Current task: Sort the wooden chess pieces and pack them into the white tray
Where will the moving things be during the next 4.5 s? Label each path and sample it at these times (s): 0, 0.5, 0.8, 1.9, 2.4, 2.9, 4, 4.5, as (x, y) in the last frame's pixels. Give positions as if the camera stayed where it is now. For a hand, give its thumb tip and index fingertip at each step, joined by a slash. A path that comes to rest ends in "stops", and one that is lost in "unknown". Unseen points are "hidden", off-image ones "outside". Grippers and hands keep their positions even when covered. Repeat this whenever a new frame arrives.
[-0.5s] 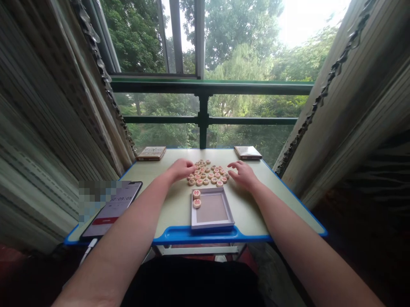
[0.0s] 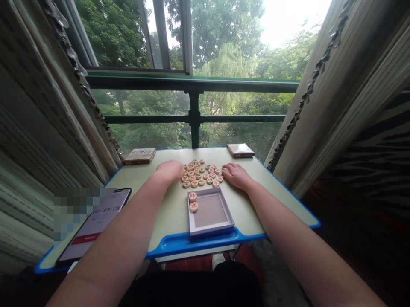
round wooden chess piece with red character: hidden hidden hidden (203, 164) (203, 164) (193, 203) stops
left hand: (181, 175)/(178, 175) (185, 172)/(182, 173) (187, 168)/(183, 171) (187, 166)/(190, 165) (187, 170)/(189, 174) (189, 183)/(189, 188) stops
right hand: (223, 171)/(222, 168) (223, 170)/(222, 170) (223, 171)/(222, 171) (202, 163)/(201, 162) (202, 165)/(201, 162) (191, 210)/(189, 205) stops

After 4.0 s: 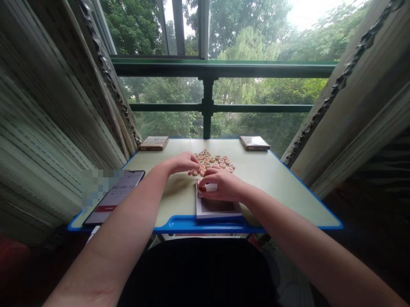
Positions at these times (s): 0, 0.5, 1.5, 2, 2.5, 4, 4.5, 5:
left hand: (198, 169)/(200, 173) (198, 169)/(200, 173) (199, 169)/(200, 173) (207, 166)/(206, 166) (195, 159)/(201, 158) (208, 159)/(207, 163) (207, 160)/(207, 162) (200, 161)/(203, 163)
right hand: (202, 193)/(200, 190) (203, 195)/(199, 190) (222, 161)/(218, 159) (224, 164)/(221, 162) (225, 163)/(221, 162) (236, 162)/(227, 158) (233, 165)/(226, 158) (226, 167)/(222, 167)

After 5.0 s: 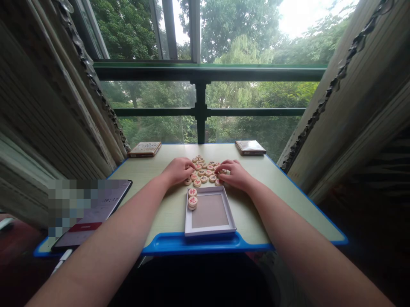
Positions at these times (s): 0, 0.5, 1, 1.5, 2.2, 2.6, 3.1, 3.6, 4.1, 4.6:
left hand: (192, 168)/(196, 171) (193, 163)/(189, 152) (181, 166)/(185, 158) (190, 168)/(190, 167) (190, 172)/(190, 170) (191, 169)/(188, 167) (182, 163)/(184, 161) (190, 157)/(191, 163) (187, 156)/(187, 165) (195, 178)/(189, 182)
right hand: (220, 175)/(215, 174) (224, 169)/(216, 168) (221, 173)/(215, 171) (217, 175)/(212, 175) (220, 180)/(214, 176) (225, 171)/(219, 168) (230, 170)/(224, 168) (220, 167)/(214, 165) (214, 170)/(210, 171) (215, 170)/(212, 169)

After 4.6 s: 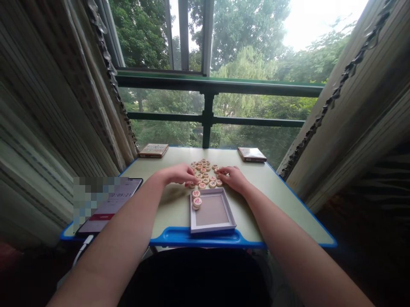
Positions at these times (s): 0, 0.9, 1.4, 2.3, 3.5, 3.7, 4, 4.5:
round wooden chess piece with red character: (219, 182) (216, 189) (212, 208) (210, 210) (207, 213) (207, 214) stops
left hand: (201, 180)/(195, 184) (197, 191)/(194, 192) (199, 189)/(196, 191) (201, 186)/(197, 190) (188, 175)/(186, 175) (192, 178)/(190, 177) (188, 182)/(191, 177) (190, 181)/(192, 179)
right hand: (218, 174)/(216, 173) (214, 191)/(214, 188) (215, 208)/(213, 199) (215, 210)/(209, 207) (209, 217)/(211, 212) (211, 217)/(210, 212) (215, 216)/(211, 213) (208, 222)/(213, 215)

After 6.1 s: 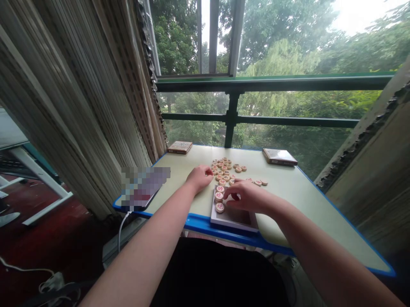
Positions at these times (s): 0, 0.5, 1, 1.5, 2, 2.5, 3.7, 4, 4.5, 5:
left hand: (211, 176)/(212, 176) (211, 176)/(213, 176) (211, 176)/(212, 176) (210, 176)/(212, 176) (209, 172)/(212, 174) (210, 174)/(212, 171) (220, 166)/(221, 167) (223, 176)/(222, 175) (226, 174)/(227, 174) (223, 171)/(225, 171)
right hand: (229, 203)/(225, 201) (231, 202)/(225, 202) (232, 196)/(224, 197) (233, 200)/(230, 203) (226, 208)/(228, 208) (243, 173)/(241, 176) (238, 176)/(238, 177) (244, 174)/(240, 175) (251, 169)/(249, 168) (246, 181)/(242, 177)

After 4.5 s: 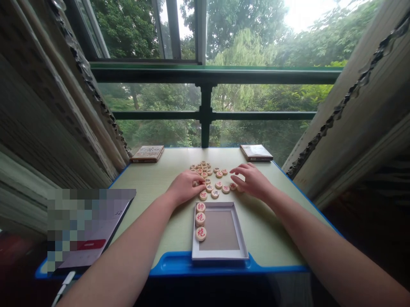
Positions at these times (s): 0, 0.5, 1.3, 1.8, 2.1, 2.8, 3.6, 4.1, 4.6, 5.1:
round wooden chess piece with red character: hidden (224, 190) (222, 187) (201, 231) (201, 228) (201, 227) stops
left hand: (206, 185)/(206, 184) (202, 181)/(204, 179) (190, 175)/(199, 172) (197, 179)/(203, 182) (197, 184)/(198, 187) (197, 182)/(198, 184) (197, 175)/(199, 168) (197, 178)/(202, 175) (196, 179)/(205, 177) (186, 178)/(196, 171)
right hand: (232, 175)/(229, 173) (228, 189)/(223, 184) (223, 189)/(223, 187) (202, 239)/(203, 231) (200, 239)/(201, 232) (202, 238)/(203, 236) (225, 178)/(222, 178) (242, 174)/(238, 173) (231, 172)/(223, 170) (227, 178)/(222, 177)

